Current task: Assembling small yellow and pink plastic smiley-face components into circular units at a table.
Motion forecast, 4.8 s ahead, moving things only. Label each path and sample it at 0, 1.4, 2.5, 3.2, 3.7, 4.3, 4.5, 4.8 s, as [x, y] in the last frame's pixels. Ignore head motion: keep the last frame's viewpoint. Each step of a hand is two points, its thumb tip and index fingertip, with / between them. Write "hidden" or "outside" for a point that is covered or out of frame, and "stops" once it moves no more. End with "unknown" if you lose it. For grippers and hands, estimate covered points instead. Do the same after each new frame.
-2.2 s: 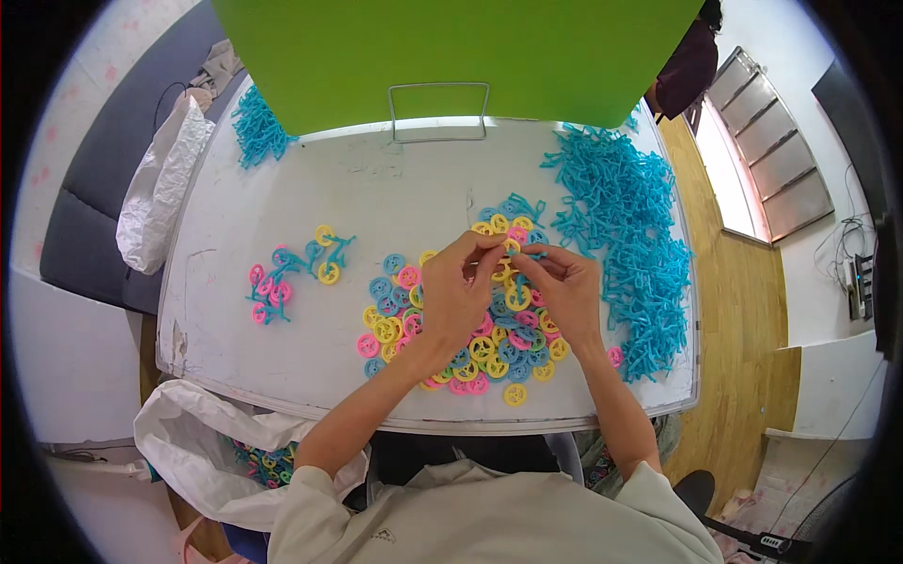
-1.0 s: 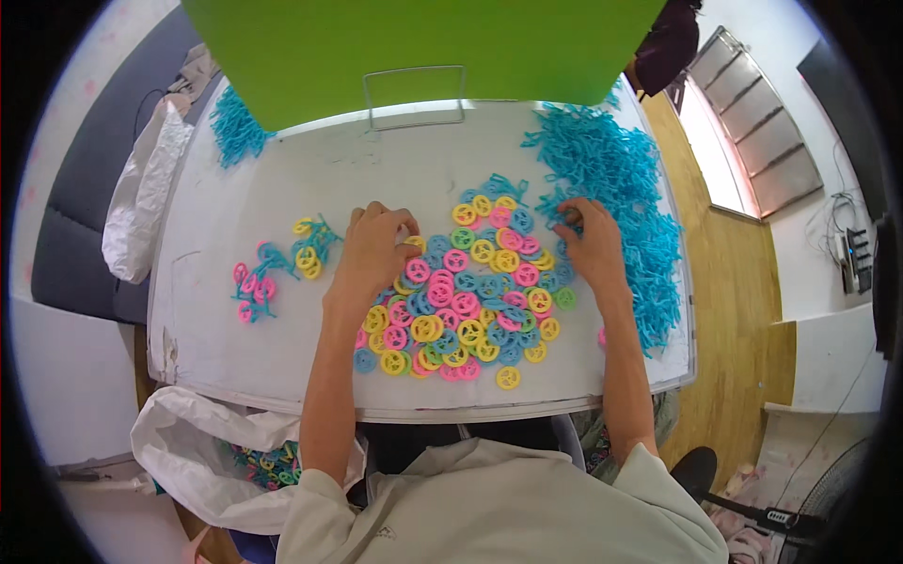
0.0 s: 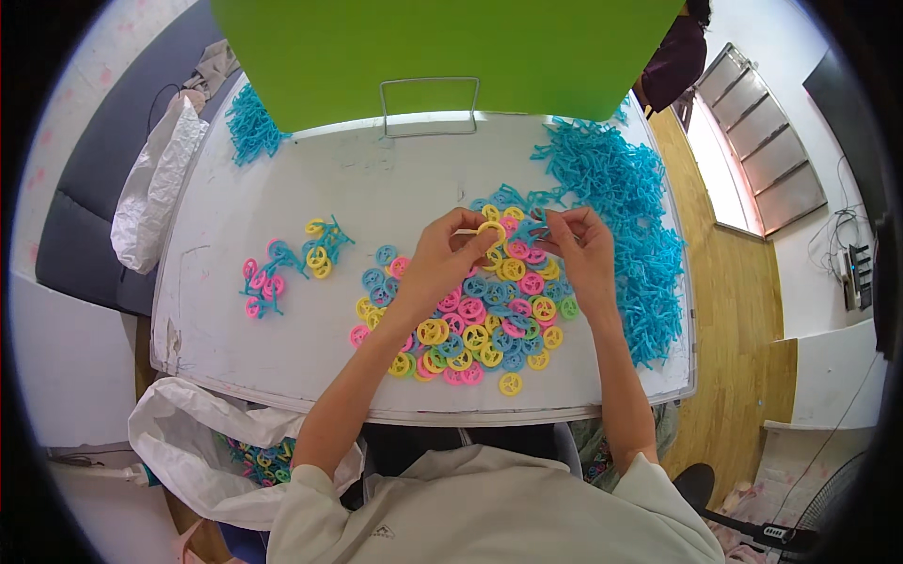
teal plastic bicycle frame: [538, 226] [519, 252] [528, 235] [530, 239] [530, 242] [527, 241] [533, 245] [531, 223]
right hand: [552, 215]/[551, 219] [524, 258]/[516, 243] [519, 243]/[521, 224] [516, 244]/[522, 228] [511, 247]/[520, 231] [510, 248]/[526, 234] [508, 250]/[525, 235] [534, 230]/[532, 215]

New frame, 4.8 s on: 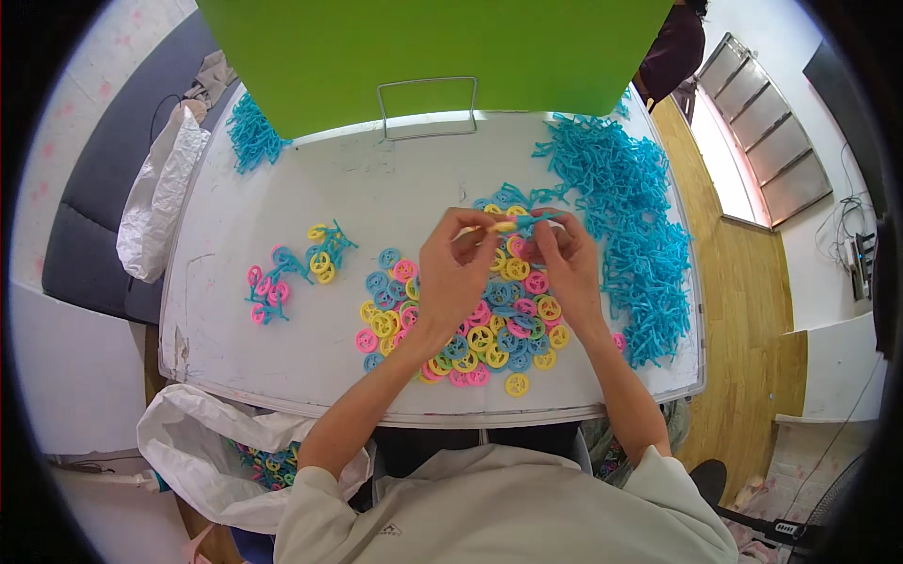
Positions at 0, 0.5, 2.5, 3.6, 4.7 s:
yellow plastic wheel: [504, 227] [556, 269] [522, 280] [518, 284] hidden
teal plastic bicycle frame: [533, 221] [562, 223] [515, 248] [511, 260] hidden
yellow plastic wheel: hidden [487, 257] [496, 237] [502, 241] hidden
left hand: [493, 233]/[491, 219] [489, 260]/[491, 239] [487, 237]/[491, 228] [495, 240]/[500, 229] [385, 243]/[389, 231]
right hand: [536, 229]/[534, 213] [546, 225]/[528, 212] [517, 246]/[514, 231] [516, 244]/[515, 242] [574, 242]/[584, 223]

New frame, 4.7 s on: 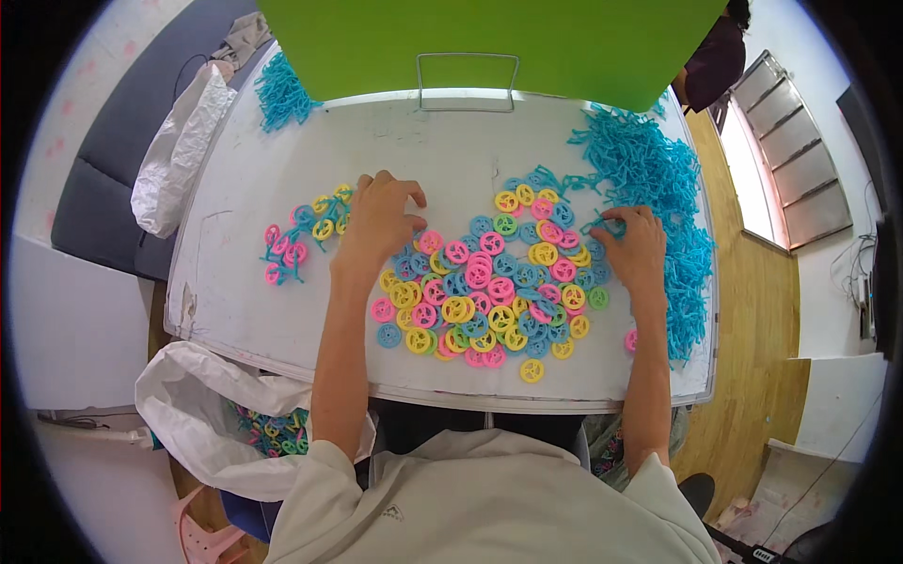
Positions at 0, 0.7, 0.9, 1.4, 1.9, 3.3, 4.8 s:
blue plastic wheel: hidden [457, 195] [513, 210] [520, 216] [523, 216] [528, 217] hidden
teal plastic bicycle frame: [602, 226] [562, 213] [555, 217] [551, 216] [550, 219] [544, 236] [571, 212]
left hand: [411, 212]/[415, 200] [454, 204]/[450, 190] [510, 207]/[506, 201] [522, 212]/[515, 215] [523, 213]/[515, 215] [519, 212]/[522, 206] [516, 225]/[520, 213]
right hand: [601, 233]/[613, 215] [557, 218]/[552, 209] [546, 222]/[543, 215] [537, 224]/[533, 216] [540, 229]/[548, 207] [541, 226]/[539, 218] [563, 221]/[566, 205]

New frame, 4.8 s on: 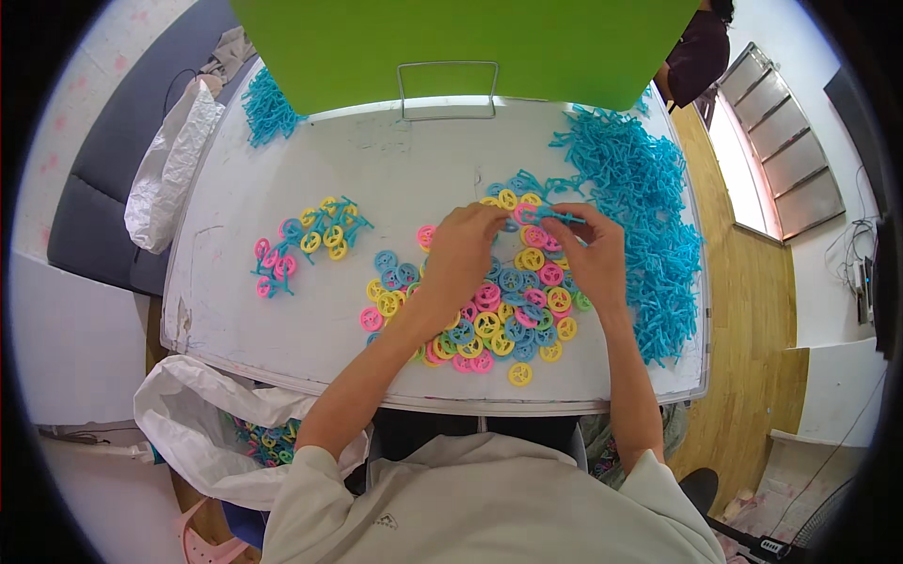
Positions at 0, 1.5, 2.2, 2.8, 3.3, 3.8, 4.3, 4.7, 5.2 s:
teal plastic bicycle frame: [556, 216] [543, 230] [533, 238] [455, 188] hidden hidden hidden hidden hidden
blue plastic wheel: [508, 224] [512, 220] [516, 233] [435, 183] hidden hidden hidden hidden hidden
pink plastic wheel: [426, 235] [426, 235] [426, 235] [426, 235] [426, 235] [445, 219] [472, 206] stops
left hand: [502, 231]/[505, 219] [505, 215]/[512, 203] [498, 230]/[511, 221] [420, 178]/[435, 171] [341, 188]/[353, 178] [454, 226]/[452, 220] [476, 199]/[474, 201] stops
right hand: [548, 225]/[550, 209] [529, 241]/[537, 229] [519, 247]/[525, 226] [577, 212]/[576, 191] [585, 210]/[576, 176] [580, 203]/[581, 191] [522, 258]/[525, 238] [507, 263]/[503, 245] [513, 265]/[501, 245]

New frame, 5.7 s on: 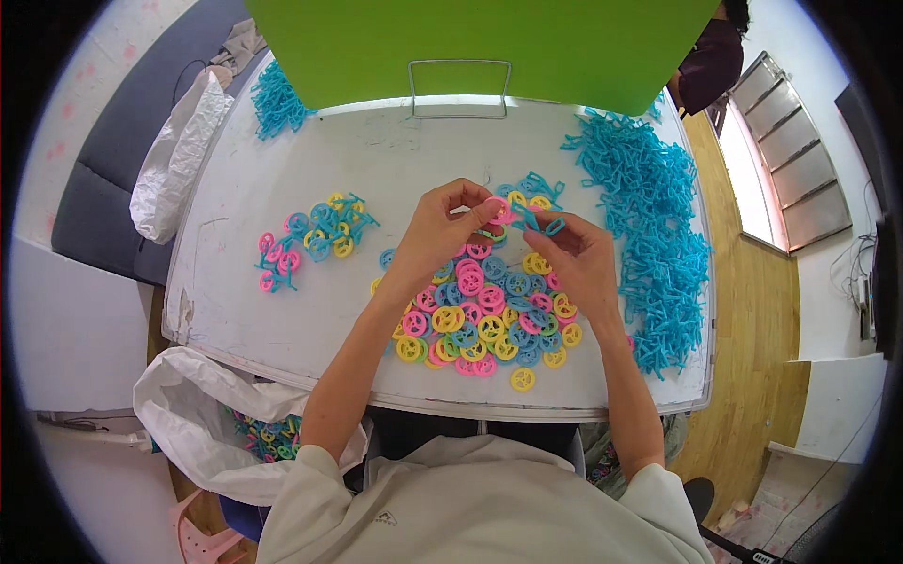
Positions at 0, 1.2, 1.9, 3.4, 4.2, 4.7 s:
pink plastic wheel: [499, 210] [505, 224] [524, 217] [558, 259] [544, 263] [536, 266]
teal plastic bicycle frame: [536, 220] [535, 238] [546, 225] [560, 219] [538, 235] [536, 239]
left hand: [496, 201]/[496, 207] [503, 213]/[503, 221] [514, 216]/[518, 207] [510, 216]/[505, 214] [508, 229]/[508, 227] [507, 221]/[519, 210]
right hand: [529, 240]/[533, 224] [532, 246]/[530, 232] [544, 226]/[537, 226] [547, 224]/[550, 213] [528, 235]/[530, 238] [534, 237]/[531, 227]

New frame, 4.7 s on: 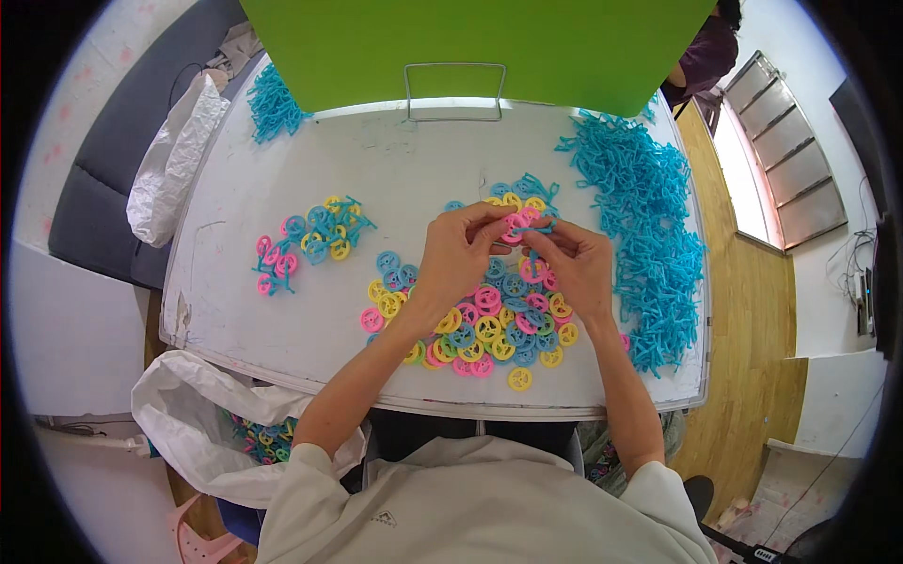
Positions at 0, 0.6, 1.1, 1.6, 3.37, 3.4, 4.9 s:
pink plastic wheel: [532, 266] [521, 268] [431, 240] [341, 215] stops
teal plastic bicycle frame: [532, 240] [523, 246] [340, 196] [348, 197] stops
pink plastic wheel: [514, 228] [513, 230] [327, 180] [330, 195] stops
pink plastic wheel: hidden hidden [453, 248] [461, 241] [508, 234] [510, 234] [512, 220]
teal plastic bicycle frame: hidden hidden hidden [623, 218] [540, 235] [540, 235] [538, 218]
left hand: [503, 223]/[515, 212] [505, 224]/[515, 215] [324, 177]/[329, 168] [469, 243]/[463, 232] [505, 233]/[514, 228] [505, 233]/[515, 227] [504, 218]/[514, 208]
right hand: [530, 238]/[527, 228] [528, 241]/[527, 227] [604, 232]/[607, 206] [617, 214]/[618, 202] [533, 245]/[530, 236] [534, 244]/[531, 235] [545, 227]/[548, 205]

